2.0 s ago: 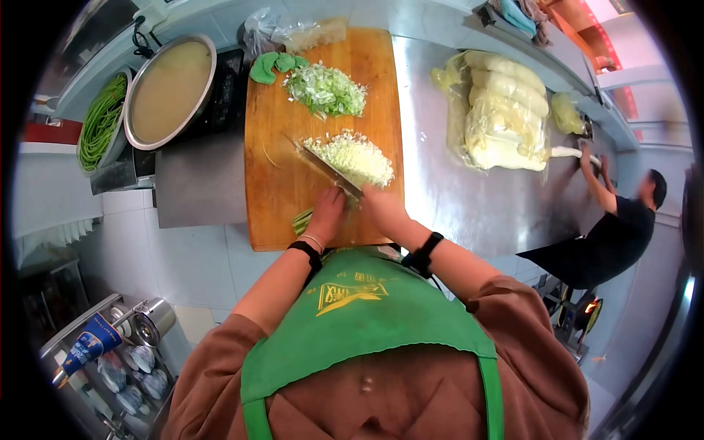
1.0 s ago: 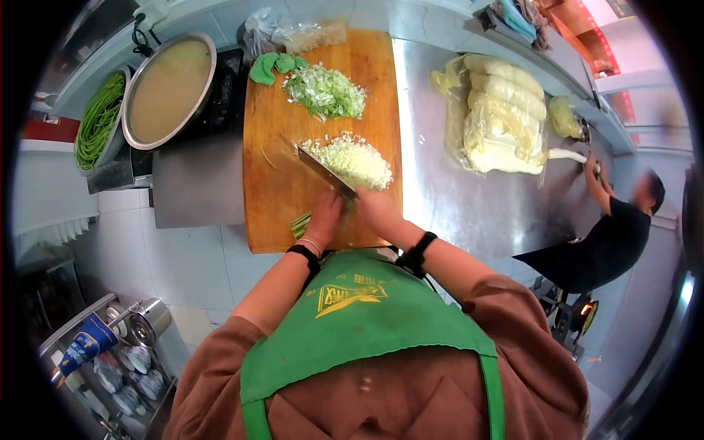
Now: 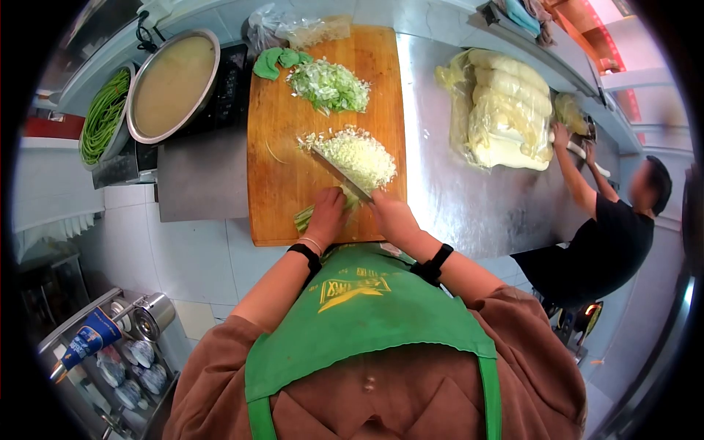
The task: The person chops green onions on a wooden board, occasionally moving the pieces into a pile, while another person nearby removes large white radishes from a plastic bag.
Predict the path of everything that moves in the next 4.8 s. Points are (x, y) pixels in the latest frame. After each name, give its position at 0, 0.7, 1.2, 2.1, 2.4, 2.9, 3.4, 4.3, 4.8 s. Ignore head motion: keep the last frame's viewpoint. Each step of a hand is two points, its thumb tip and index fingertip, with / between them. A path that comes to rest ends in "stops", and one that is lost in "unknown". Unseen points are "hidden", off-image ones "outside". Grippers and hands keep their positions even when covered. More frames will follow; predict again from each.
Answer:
steel cleaver: (342, 175) (328, 170) (333, 172) (336, 160) (335, 160) (336, 158) (337, 164) (333, 163) (329, 164)
right hand: (372, 202)/(375, 197) (359, 196)/(362, 191) (363, 199)/(365, 193) (366, 188)/(369, 184) (364, 186)/(369, 184) (363, 183)/(369, 179) (365, 190)/(370, 186) (359, 190)/(365, 185) (359, 191)/(365, 188)

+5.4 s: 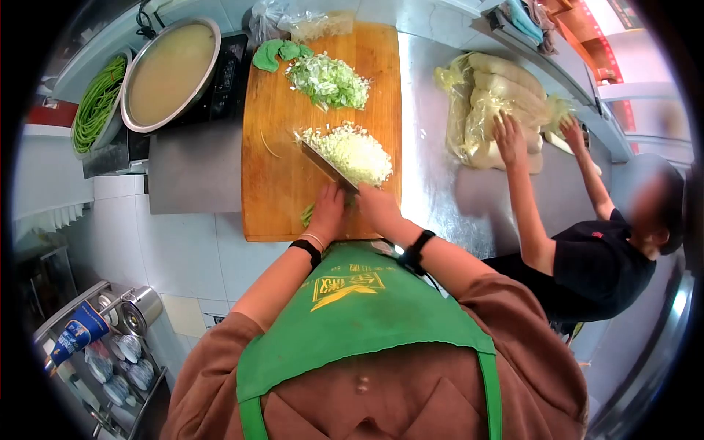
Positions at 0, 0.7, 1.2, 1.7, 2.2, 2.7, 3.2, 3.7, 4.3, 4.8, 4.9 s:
steel cleaver: (330, 167) (340, 154) (335, 166) (338, 163) (353, 164) (347, 166) (339, 173) (335, 173) (333, 167) stops
left hand: (347, 205)/(344, 193) (350, 199)/(346, 186) (345, 197)/(343, 188) (344, 200)/(341, 191) (262, 173)/(260, 174) (349, 203)/(341, 189) (342, 203)/(342, 194) stops
right hand: (360, 196)/(363, 192) (367, 182)/(372, 178) (363, 191)/(369, 188) (365, 190)/(370, 185) (378, 194)/(383, 190) (374, 197)/(379, 193) (371, 206)/(372, 200) (361, 202)/(365, 198) (357, 196)/(363, 191) (353, 193)/(358, 188) (354, 190)/(360, 185)

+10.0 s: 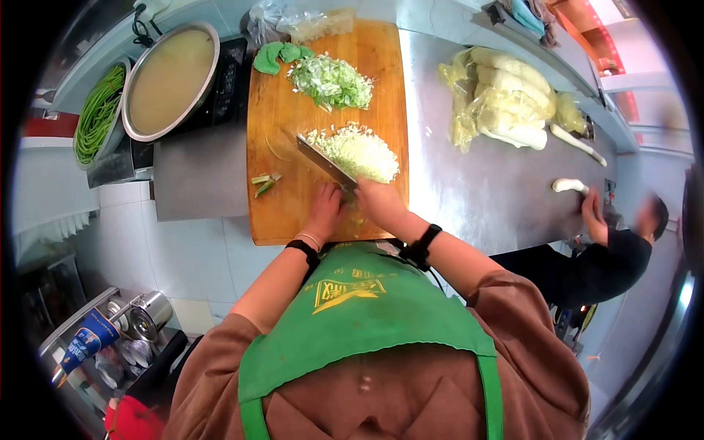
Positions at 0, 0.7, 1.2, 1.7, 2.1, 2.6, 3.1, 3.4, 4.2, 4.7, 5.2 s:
steel cleaver: (327, 163) (329, 165) (326, 174) (347, 162) (341, 174) (345, 173) (342, 176) (336, 175) (327, 174) (336, 170) (328, 164)
short green onion piece: hidden hidden hidden hidden hidden (324, 199) (260, 182) stops
left hand: (344, 204)/(342, 192) (343, 205)/(339, 195) (341, 206)/(338, 196) (327, 204)/(319, 195) (346, 211)/(339, 200) (322, 198)/(320, 198) (317, 200)/(317, 195) (336, 203)/(338, 196) (335, 204)/(338, 195) (344, 199)/(346, 190) (341, 198)/(342, 192)
right hand: (358, 189)/(361, 184) (360, 192)/(364, 187) (355, 201)/(360, 196) (374, 191)/(380, 186) (370, 202)/(375, 197) (372, 201)/(376, 195) (370, 203)/(376, 199) (367, 206)/(371, 202) (356, 200)/(360, 194) (367, 198)/(371, 193) (358, 191)/(361, 187)

